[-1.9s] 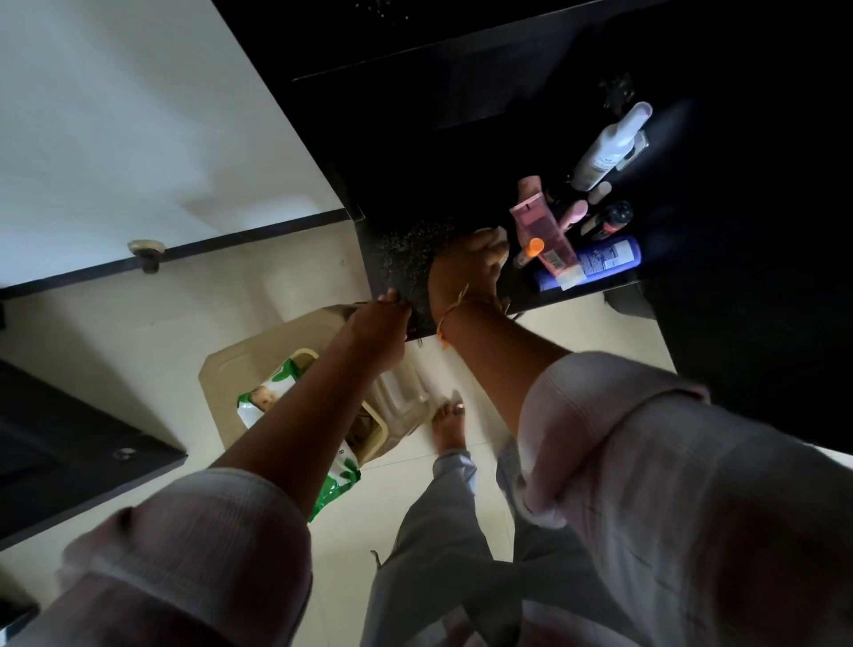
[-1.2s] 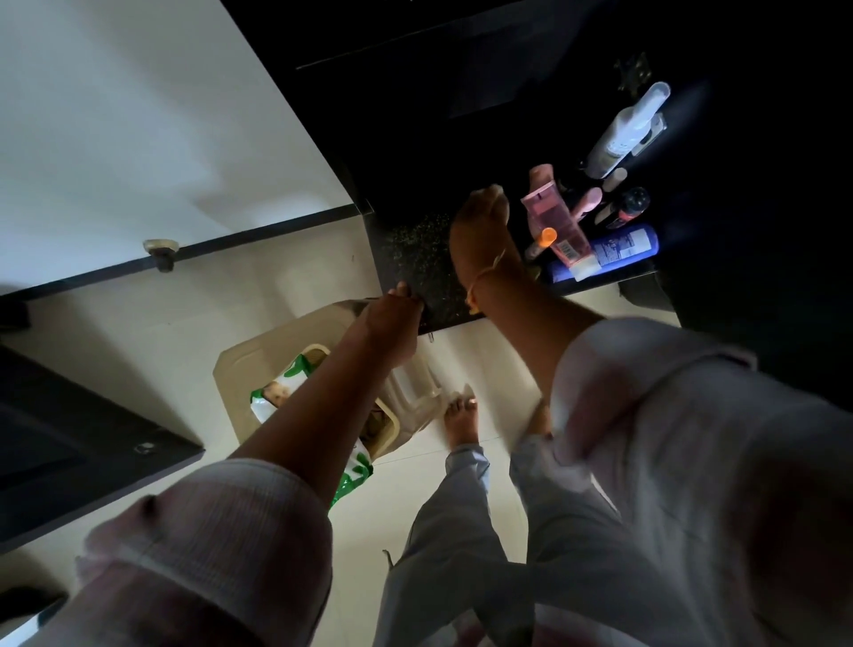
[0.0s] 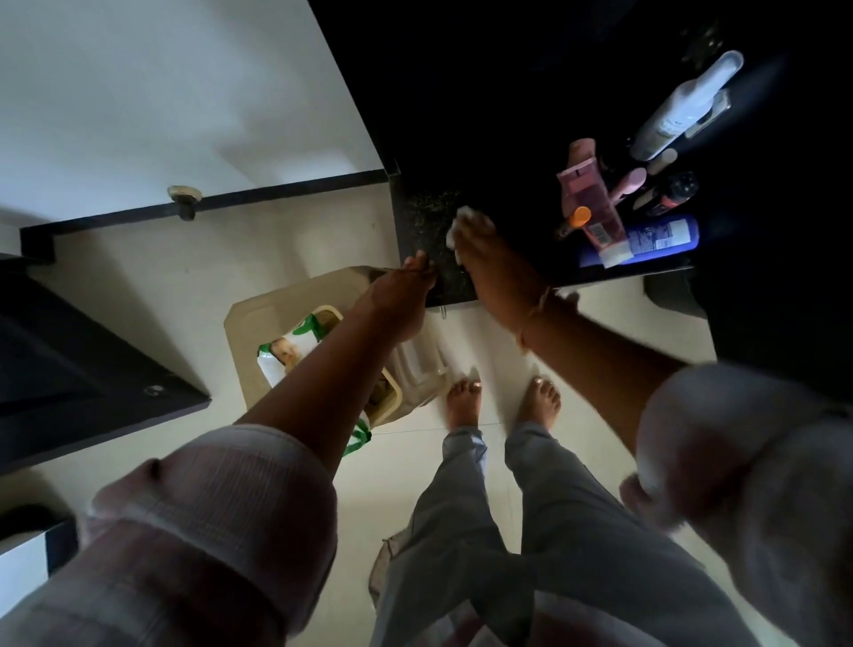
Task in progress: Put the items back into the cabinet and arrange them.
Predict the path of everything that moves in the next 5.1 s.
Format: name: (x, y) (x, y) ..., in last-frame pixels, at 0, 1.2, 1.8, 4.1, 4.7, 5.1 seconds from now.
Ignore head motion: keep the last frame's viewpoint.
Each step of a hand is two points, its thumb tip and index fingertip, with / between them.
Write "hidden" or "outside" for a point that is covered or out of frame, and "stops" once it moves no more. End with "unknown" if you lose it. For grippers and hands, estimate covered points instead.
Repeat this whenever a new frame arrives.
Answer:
crumpled white wipe: (460, 224) (407, 247) (408, 278) (451, 296) (316, 392) (293, 412)
left hand: (408, 298)/(438, 249) (383, 310)/(379, 261) (385, 313)/(390, 268) (440, 302)/(443, 266) (311, 395)/(313, 382) (322, 418)/(293, 392)
right hand: (479, 252)/(463, 230) (440, 269)/(410, 242) (437, 318)/(410, 291) (465, 301)/(453, 289) (358, 386)/(344, 361) (356, 413)/(344, 388)

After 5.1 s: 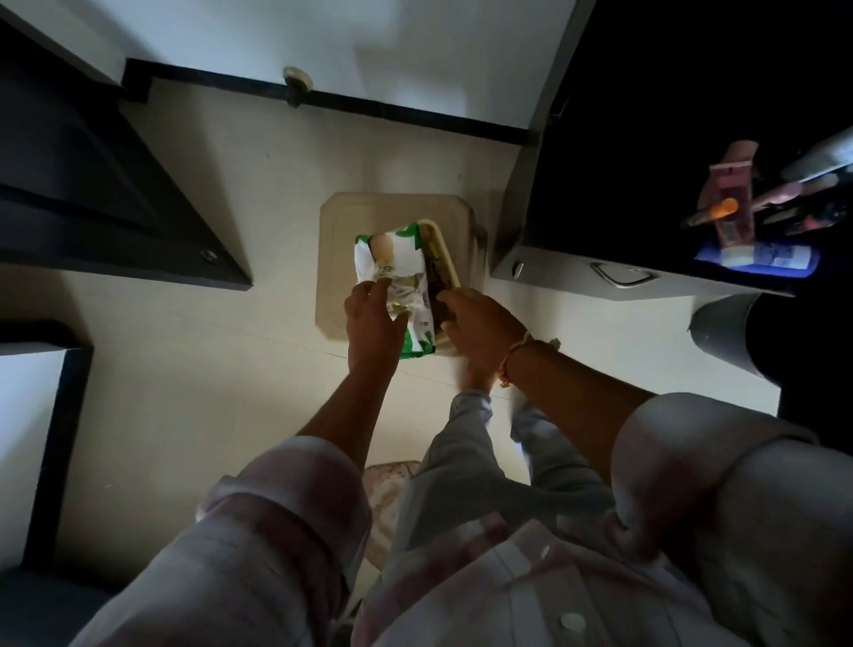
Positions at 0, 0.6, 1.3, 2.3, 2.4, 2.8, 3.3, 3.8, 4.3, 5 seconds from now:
slim orange-capped tube: (712, 212) (712, 212) (713, 214) (685, 211) (680, 202) (753, 44) outside outside outside outside
translucent pink tube with white cap: (733, 211) (733, 211) (733, 211) (732, 199) (739, 191) outside outside outside outside outside
left hand: (407, 315)/(389, 284) (546, 274)/(549, 255) (747, 240)/(766, 208) (718, 209)/(722, 203) (713, 197)/(721, 189) (829, 45)/(840, 1) outside outside outside (756, 197)/(720, 213)
right hand: (447, 318)/(440, 295) (585, 292)/(583, 266) (801, 273)/(795, 277) (738, 231)/(739, 241) (744, 225)/(742, 239) outside outside outside outside (776, 264)/(750, 272)

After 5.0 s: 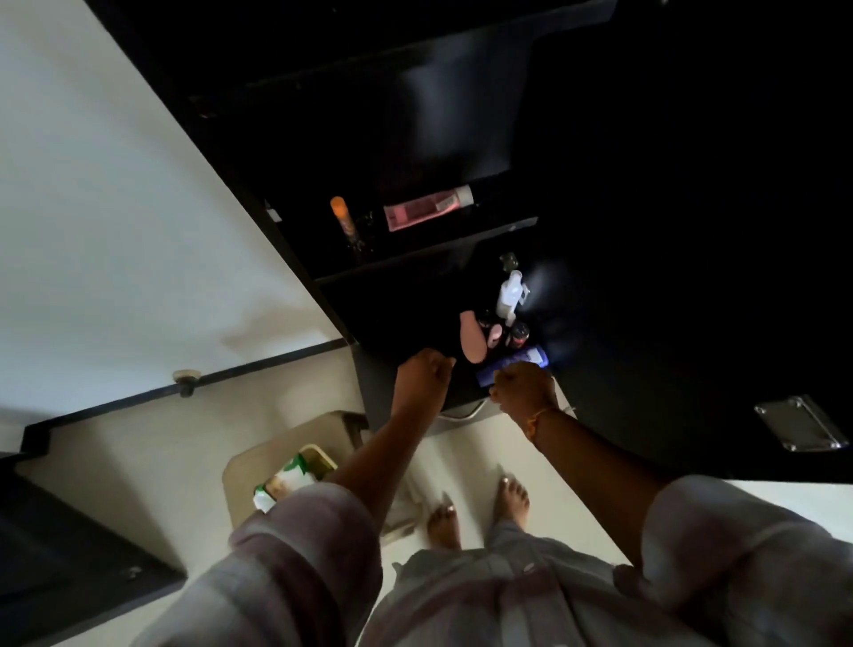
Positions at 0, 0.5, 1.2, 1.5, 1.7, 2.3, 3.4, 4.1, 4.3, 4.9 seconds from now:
peach tapered bottle: (472, 336) (472, 336) (476, 324) (467, 331) (452, 343) (392, 315) hidden hidden hidden hidden
blue lotion bottle: (514, 364) (514, 364) (512, 353) (510, 361) (508, 366) (484, 312) hidden hidden hidden hidden
left hand: (451, 360)/(443, 374) (475, 352)/(458, 352) (479, 347)/(464, 350) (476, 357)/(467, 363) (460, 372)/(452, 377) (401, 332)/(393, 316) unknown
right hand: (496, 381)/(493, 389) (520, 376)/(520, 385) (507, 350)/(517, 360) (507, 359)/(514, 370) (505, 363)/(510, 376) (477, 303)/(488, 300) unknown

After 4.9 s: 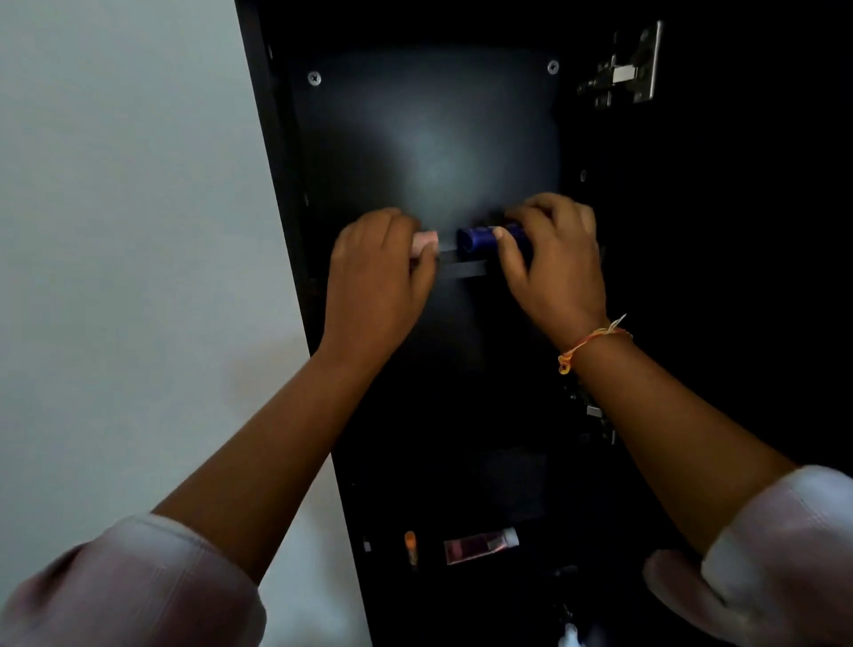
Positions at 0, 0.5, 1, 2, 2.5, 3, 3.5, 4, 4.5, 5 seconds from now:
peach tapered bottle: (422, 244) hidden hidden hidden hidden hidden (400, 247) stops
blue lotion bottle: (490, 240) hidden hidden hidden hidden hidden (513, 236) stops
small pink-capped bottle: outside outside outside outside outside (476, 633) (414, 439) (409, 409) stops
red and black spray can: outside outside outside outside outside (539, 632) (480, 435) (471, 407) (470, 393) (467, 393)
left hand: (430, 243)/(416, 231) (519, 593)/(513, 576) outside outside outside (486, 629)/(481, 633) (413, 432)/(414, 422) (405, 399)/(408, 394) (403, 409)/(406, 400) (401, 417)/(398, 406)
right hand: (505, 229)/(513, 216) (533, 567)/(535, 553) outside outside outside outside/(535, 626) (466, 445)/(482, 415) (458, 411)/(473, 392) (460, 409)/(470, 386) (457, 416)/(470, 397)

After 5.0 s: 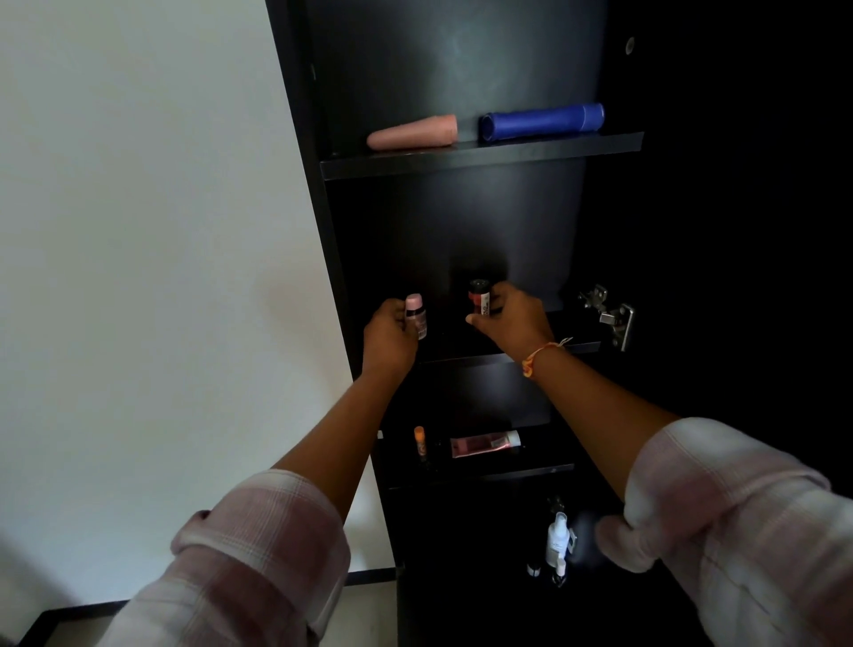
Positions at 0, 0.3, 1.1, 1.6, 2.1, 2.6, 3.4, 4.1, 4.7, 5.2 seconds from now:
nail polish with white cap: (560, 572) (560, 572) (560, 572) (560, 572) (560, 572) (558, 572) (537, 588) (519, 545) (525, 542) (514, 506)
bluish nail polish with black cap: (533, 568) (533, 568) (533, 568) (533, 568) (536, 568) (521, 580) (472, 551) (407, 449) hidden hidden
left hand: (413, 318)/(410, 308) (422, 320)/(406, 309) (507, 575)/(514, 577) (536, 575)/(531, 551) (535, 562)/(540, 545) (516, 566)/(519, 565) (473, 544)/(469, 530) (407, 451)/(409, 438) (403, 447)/(399, 436) (436, 477)/(425, 456)
right hand: (468, 320)/(483, 304) (468, 326)/(488, 306) (559, 559)/(556, 557) (572, 618)/(584, 597) (559, 591)/(570, 562) (556, 572)/(558, 554) (536, 581)/(541, 571) (520, 536)/(524, 524) (525, 534)/(529, 523) (513, 494)/(517, 486)

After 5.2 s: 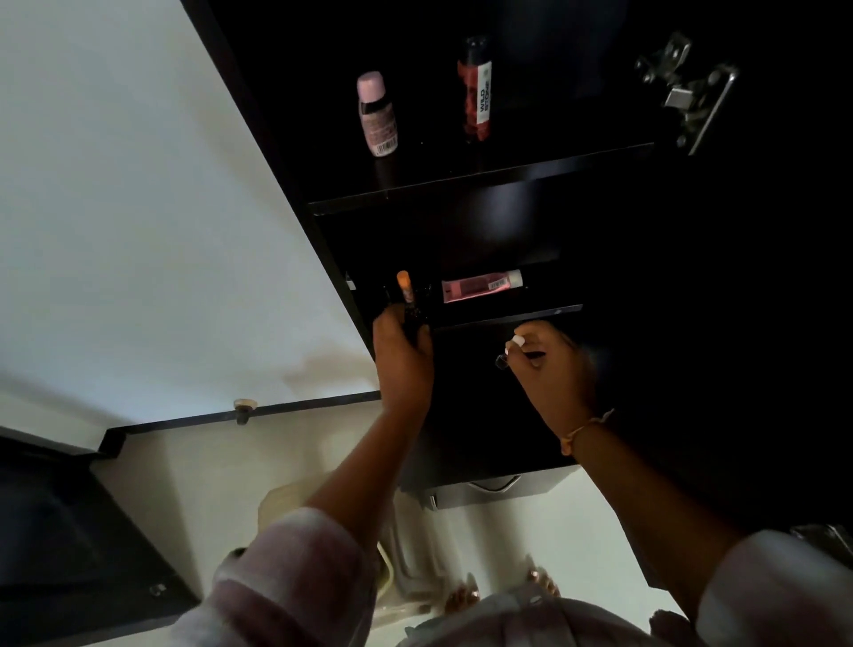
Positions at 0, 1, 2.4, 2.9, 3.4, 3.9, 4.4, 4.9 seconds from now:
nail polish with white cap: (510, 351) (574, 67) (565, 90) stops
white spray bottle: (554, 367) (554, 367) (554, 367) (557, 351) (520, 417) (501, 396) (523, 309) (538, 223)
left hand: (423, 328)/(409, 307) (483, 264)/(475, 241) (510, 410)/(512, 410) (507, 425)/(505, 417) (499, 441)/(494, 429) (488, 417)/(481, 385) (517, 346)/(507, 323) (540, 273)/(539, 245)
right hand: (510, 344)/(515, 335) (578, 40)/(582, 37) (557, 411)/(571, 378) (546, 355)/(550, 338) (536, 417)/(535, 411) (539, 366)/(535, 374) (540, 290)/(532, 282) (517, 249)/(538, 206)

